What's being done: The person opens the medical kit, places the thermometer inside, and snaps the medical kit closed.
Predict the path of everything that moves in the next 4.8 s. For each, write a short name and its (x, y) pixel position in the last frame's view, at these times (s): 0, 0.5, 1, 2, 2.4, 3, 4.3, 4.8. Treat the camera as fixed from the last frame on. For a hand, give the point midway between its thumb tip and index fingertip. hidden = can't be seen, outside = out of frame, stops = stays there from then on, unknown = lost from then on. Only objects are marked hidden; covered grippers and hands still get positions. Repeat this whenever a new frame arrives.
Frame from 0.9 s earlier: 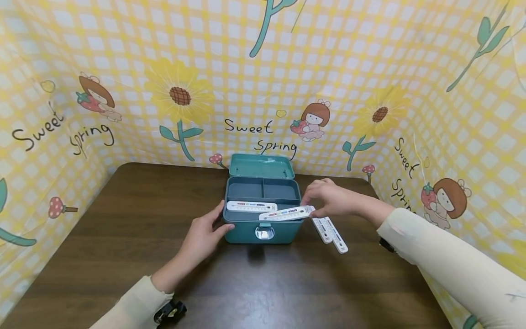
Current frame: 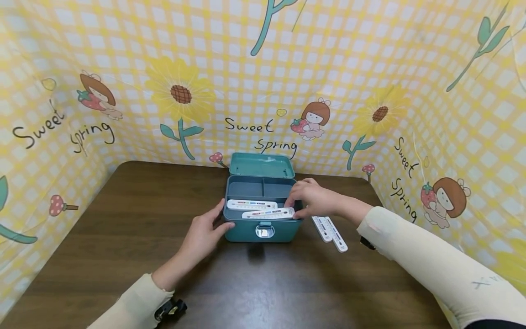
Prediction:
white cased thermometer: (268, 214) (264, 214) (258, 215) (253, 213) stops
right hand: (280, 213) (276, 214) (271, 214) (270, 212) (288, 199) (329, 214) (332, 244) (336, 239)

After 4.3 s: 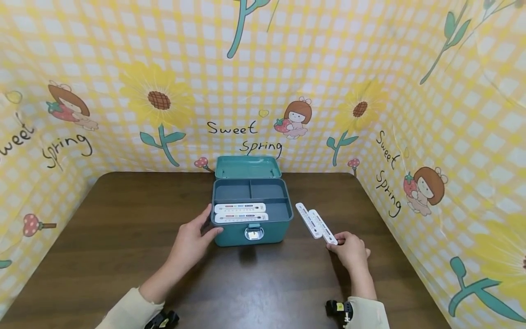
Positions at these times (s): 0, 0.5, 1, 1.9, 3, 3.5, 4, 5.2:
white cased thermometer: (323, 228) (327, 223) (328, 209) (319, 202) (308, 199) (299, 201) (290, 200) (271, 203)
right hand: (322, 241) (326, 235) (328, 224) (325, 214) (317, 205) (308, 204) (300, 201) (281, 203)

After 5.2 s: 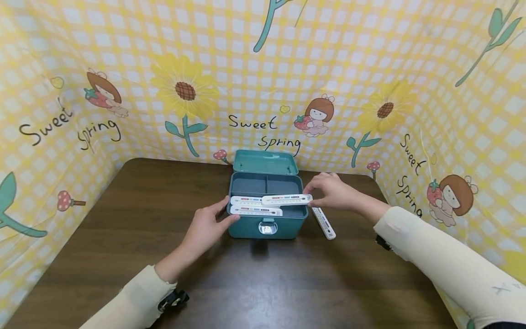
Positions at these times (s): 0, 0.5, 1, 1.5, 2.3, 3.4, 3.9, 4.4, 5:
white cased thermometer: (287, 199) (277, 199) (272, 199) (267, 200) (260, 200) stops
right hand: (297, 201) (288, 201) (282, 201) (277, 202) (271, 202) (269, 201) (278, 195) (298, 201) (319, 213)

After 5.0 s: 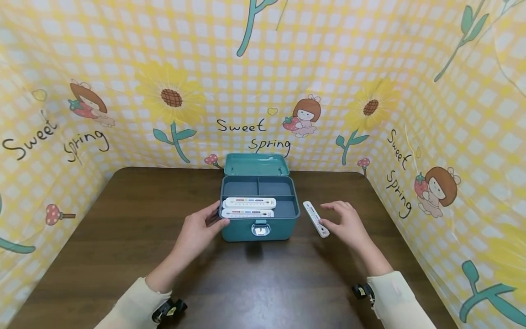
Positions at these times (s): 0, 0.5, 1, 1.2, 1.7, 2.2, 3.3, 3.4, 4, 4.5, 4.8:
white cased thermometer: (316, 219) (316, 219) (314, 218) (314, 219) (316, 219) (315, 215) (317, 203) (317, 202) (316, 198) (313, 197) (310, 200)
right hand: (311, 213) (315, 220) (315, 222) (315, 226) (313, 229) (312, 229) (321, 217) (322, 215) (325, 208) stops

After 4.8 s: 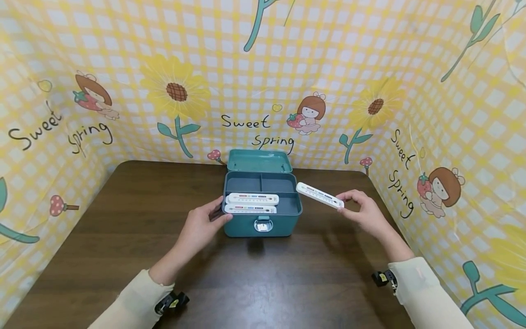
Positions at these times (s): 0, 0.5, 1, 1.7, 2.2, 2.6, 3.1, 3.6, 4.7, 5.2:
white cased thermometer: (320, 196) (311, 201) (301, 204) (290, 206) (284, 207) (275, 207) (267, 208) (259, 209) (251, 211) (251, 210)
right hand: (327, 204) (319, 205) (311, 203) (299, 203) (294, 204) (286, 204) (278, 206) (270, 208) (265, 210) (266, 210)

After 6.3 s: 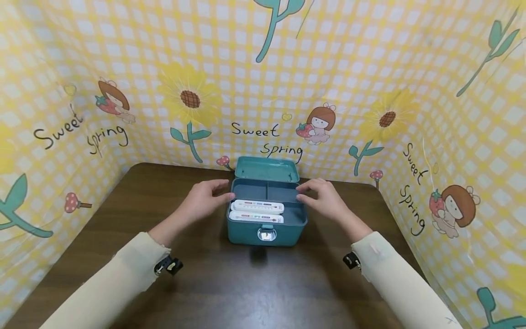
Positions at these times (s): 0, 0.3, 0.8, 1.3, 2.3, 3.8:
left hand: (224, 188) (223, 183) (226, 175) (227, 175) (228, 174) (229, 171)
right hand: (287, 193) (292, 189) (292, 181) (289, 181) (288, 179) (291, 177)

